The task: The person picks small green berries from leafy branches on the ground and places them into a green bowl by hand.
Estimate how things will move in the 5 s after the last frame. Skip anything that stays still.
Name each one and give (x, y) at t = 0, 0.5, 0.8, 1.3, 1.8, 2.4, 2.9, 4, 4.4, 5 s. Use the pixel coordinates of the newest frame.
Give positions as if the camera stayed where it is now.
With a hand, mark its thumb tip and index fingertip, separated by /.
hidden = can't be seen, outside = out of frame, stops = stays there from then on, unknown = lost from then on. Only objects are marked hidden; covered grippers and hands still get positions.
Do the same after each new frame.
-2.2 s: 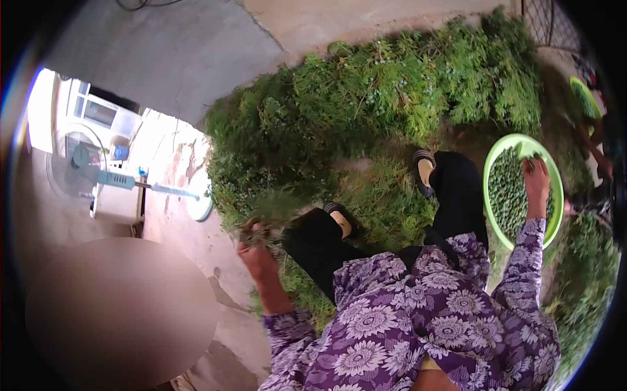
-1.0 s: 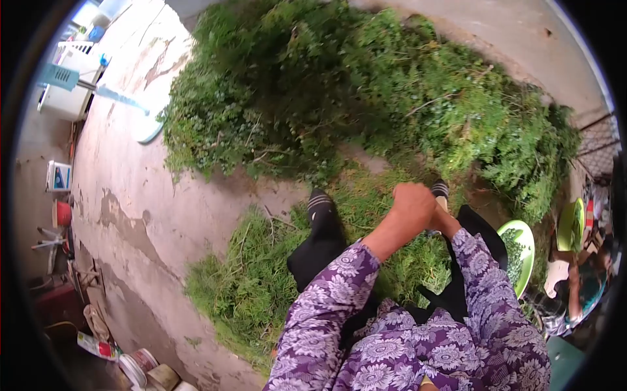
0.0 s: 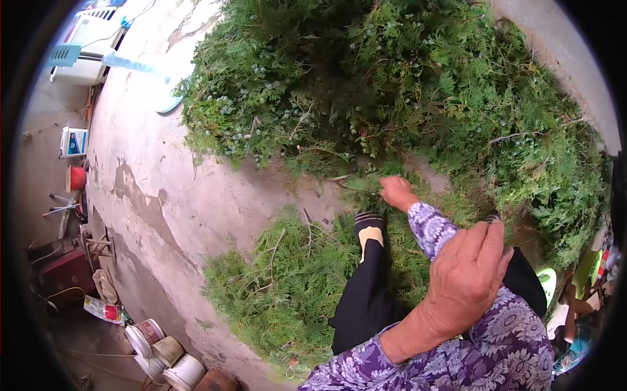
small cypress sprig: (364, 183) (480, 178) hidden hidden hidden hidden hidden hidden hidden hidden
leafy cypress sprig with brown stem: (321, 160) (321, 160) (321, 160) (386, 182) (500, 207) hidden hidden hidden hidden hidden
handful of small green berries: hidden hidden hidden hidden hidden (458, 199) (460, 229) (461, 190) (456, 183) (447, 191)
left hand: (504, 252)/(499, 221) (527, 285)/(528, 250) (520, 291)/(517, 255) (519, 303)/(518, 259) (533, 323)/(545, 282) (531, 315)/(540, 281) (538, 323)/(551, 288) (531, 321)/(542, 284) (528, 315)/(538, 280) (529, 317)/(538, 280)
right hand: (383, 195)/(383, 181) (478, 192)/(487, 184) (341, 172)/(338, 139) (406, 195)/(410, 193) (510, 218)/(514, 220) (455, 200)/(459, 196) (460, 220)/(460, 217) (463, 184)/(461, 183) (451, 183)/(456, 181) (444, 181)/(445, 181)

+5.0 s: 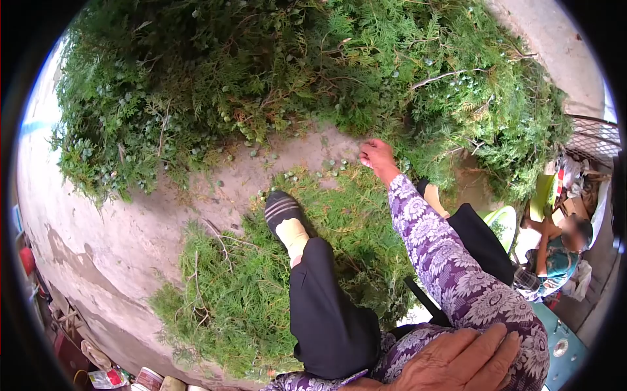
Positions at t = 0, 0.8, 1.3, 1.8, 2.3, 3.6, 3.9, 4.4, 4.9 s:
handful of small green berries: (366, 154) (367, 165) (367, 166) (361, 184) (361, 176) (357, 188) (358, 174) (350, 162) hidden
left hand: (499, 373)/(516, 336) (494, 378)/(509, 340) (494, 377)/(507, 341) (500, 370)/(513, 332) (500, 369)/(512, 333) (492, 372)/(503, 333) (492, 373)/(504, 334) unknown
right hand: (361, 144)/(362, 143) (362, 156)/(362, 156) (366, 159)/(365, 156) (356, 183)/(355, 182) (353, 178)/(357, 173) (357, 179)/(352, 178) (355, 163)/(354, 163) (341, 164)/(343, 160) (472, 187)/(474, 182)

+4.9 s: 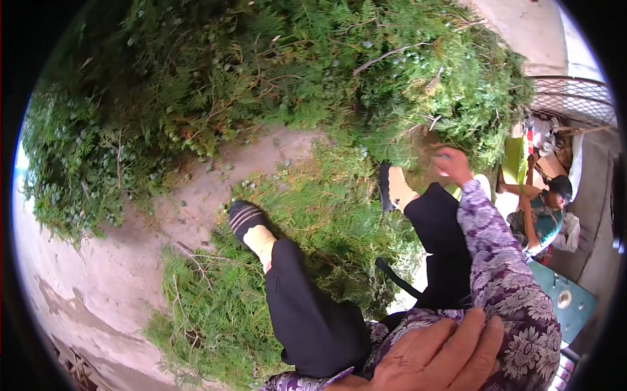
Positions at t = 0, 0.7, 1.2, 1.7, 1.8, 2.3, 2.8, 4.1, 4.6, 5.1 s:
handful of small green berries: hidden hidden (293, 168) (291, 169) (283, 176) (290, 183) (253, 184) (265, 177) (253, 178) (251, 136)
left hand: (489, 351)/(501, 321) (460, 356)/(478, 317) (421, 344)/(422, 319) (404, 340)/(407, 312) (405, 340)/(407, 310) (397, 335)/(390, 311) (386, 331)/(375, 307) unknown
right hand: (434, 162)/(436, 157) (315, 166)/(313, 155) (286, 177)/(287, 160) (288, 175)/(284, 164) (285, 178)/(280, 170) (284, 172)/(279, 177) (254, 186)/(253, 177) (260, 172)/(257, 172) (252, 186)/(247, 180) (245, 143)/(247, 134)

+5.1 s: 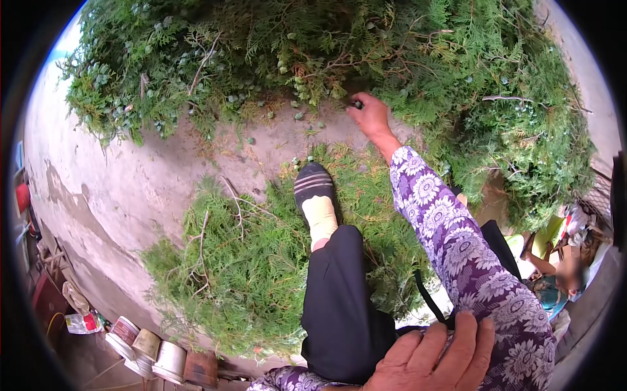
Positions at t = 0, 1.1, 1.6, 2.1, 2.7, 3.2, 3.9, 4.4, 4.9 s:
handful of small green berries: (358, 105) (357, 130) (330, 92) (339, 111) (331, 117) (325, 131) (330, 138) (306, 105) (296, 134)
right hand: (349, 109)/(353, 100) (356, 117)/(351, 118) (325, 94)/(326, 83) (332, 104)/(328, 103) (319, 118)/(318, 117) (315, 123)/(314, 128) (320, 128)/(320, 123) (295, 107)/(299, 109) (286, 117)/(284, 120)

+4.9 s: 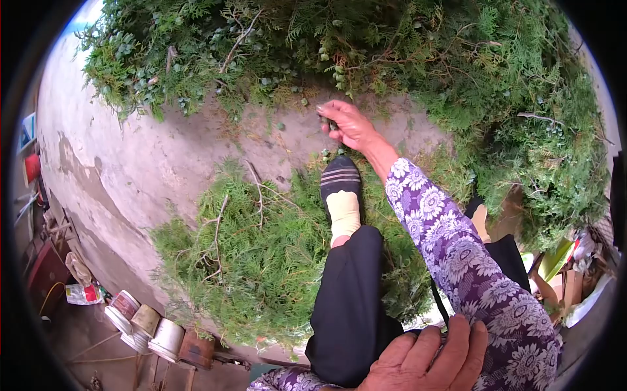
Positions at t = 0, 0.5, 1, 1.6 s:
handful of small green berries: (331, 125) (322, 114) (301, 87) (328, 129)
right hand: (322, 107)/(320, 110) (312, 105)/(314, 104) (294, 93)/(295, 84) (321, 118)/(313, 117)

